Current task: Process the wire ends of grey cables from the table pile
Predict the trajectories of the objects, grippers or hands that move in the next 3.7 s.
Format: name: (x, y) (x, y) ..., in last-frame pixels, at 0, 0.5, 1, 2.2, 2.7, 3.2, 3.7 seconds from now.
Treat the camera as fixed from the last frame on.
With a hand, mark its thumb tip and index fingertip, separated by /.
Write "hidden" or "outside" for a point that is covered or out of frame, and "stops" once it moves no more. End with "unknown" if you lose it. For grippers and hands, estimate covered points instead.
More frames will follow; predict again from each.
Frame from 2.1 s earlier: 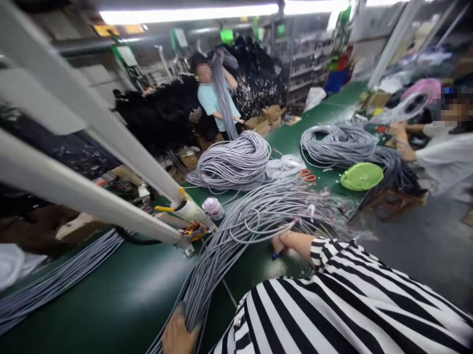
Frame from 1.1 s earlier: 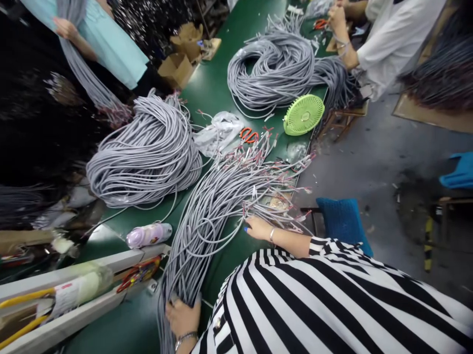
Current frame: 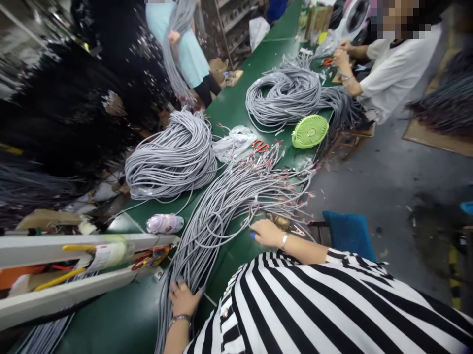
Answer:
left hand: (201, 283)/(180, 278) (198, 273)/(177, 267) (219, 242)/(222, 225) (217, 254)/(205, 238) (214, 282)/(208, 269) (211, 298)/(206, 285) (224, 272)/(214, 260)
right hand: (253, 235)/(253, 232) (255, 243)/(255, 245) (255, 205)/(254, 210) (294, 161)/(293, 161) (291, 155)/(294, 156) (281, 158)/(282, 153) (287, 194)/(292, 198)

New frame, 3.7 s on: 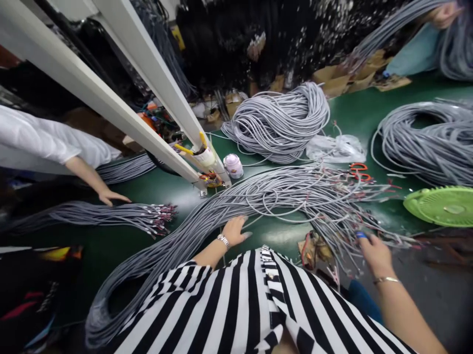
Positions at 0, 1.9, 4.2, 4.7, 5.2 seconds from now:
single grey cable: hidden (196, 202) (218, 196) (236, 195) (229, 187)
left hand: (250, 234)/(247, 220) (204, 230)/(210, 220) unknown
right hand: (358, 236)/(356, 242) (273, 195)/(273, 198) (247, 212)/(257, 219) (257, 209)/(265, 222) (274, 193)/(274, 206)

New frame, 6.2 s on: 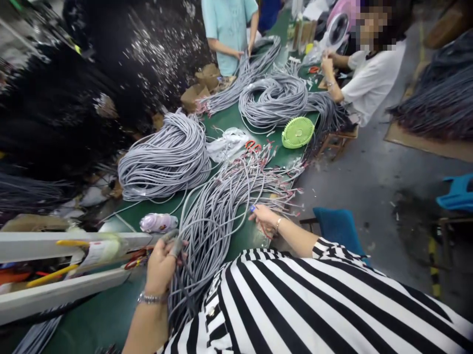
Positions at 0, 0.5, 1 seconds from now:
single grey cable: (183, 211) (165, 211) hidden
left hand: (185, 243)/(182, 240) (171, 239)/(184, 213) (221, 246)/(215, 231)

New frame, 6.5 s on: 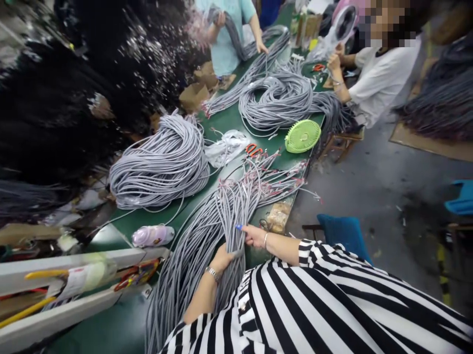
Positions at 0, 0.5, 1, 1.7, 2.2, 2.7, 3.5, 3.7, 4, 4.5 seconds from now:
long bundle of grey cables: (225, 231) (234, 214) (234, 220) (217, 216) (204, 264) stops
single grey cable: hidden hidden hidden hidden (273, 215) (274, 202) (279, 201) (269, 205) (267, 201) (266, 201)
left hand: (244, 251)/(239, 245) (247, 234)/(243, 221) (226, 202)/(218, 193) (205, 209)/(199, 205) (240, 261)/(232, 244) (255, 275)/(245, 261) (275, 282)/(254, 272) (273, 273)/(253, 270) stops
right hand: (233, 228)/(239, 230) (243, 213)/(242, 206) (262, 209)/(264, 208) (238, 201)/(240, 200) (293, 216)/(291, 216) (317, 173)/(318, 171) (311, 201)/(303, 198) (290, 193)/(283, 191) (284, 192)/(279, 190) (282, 191)/(279, 187)

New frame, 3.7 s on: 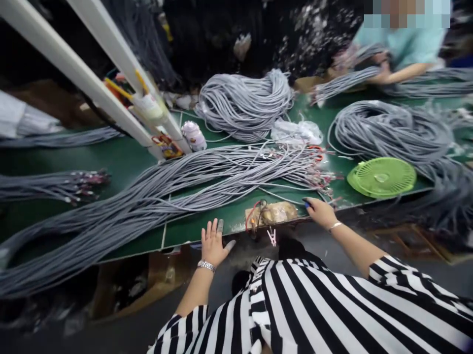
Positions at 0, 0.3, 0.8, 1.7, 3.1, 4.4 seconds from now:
left hand: (231, 240)/(222, 221) (234, 239)/(222, 221) (231, 240)/(220, 221) (233, 234)/(221, 218) (231, 237)/(220, 221) (244, 238)/(222, 224)

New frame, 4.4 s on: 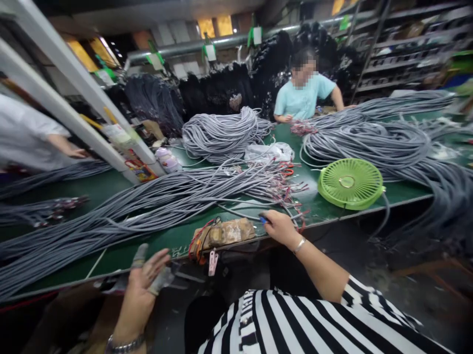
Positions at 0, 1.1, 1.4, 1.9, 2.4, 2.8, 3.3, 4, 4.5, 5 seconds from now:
single grey cable: (240, 213) (222, 217) (243, 216) (243, 211) (42, 331) (151, 323) (147, 315) (129, 326) (129, 322) (106, 341)
left hand: (167, 264)/(146, 244) (195, 265)/(200, 248) (213, 221)/(217, 215) (241, 193)/(238, 194) unknown
right hand: (266, 222)/(260, 218) (243, 225)/(240, 221) (268, 224)/(263, 218) (269, 224)/(263, 219) (267, 227)/(265, 222) (264, 228)/(268, 225) (232, 308)/(228, 293) (215, 304)/(221, 302) (221, 301)/(230, 296) (227, 294)/(231, 290)

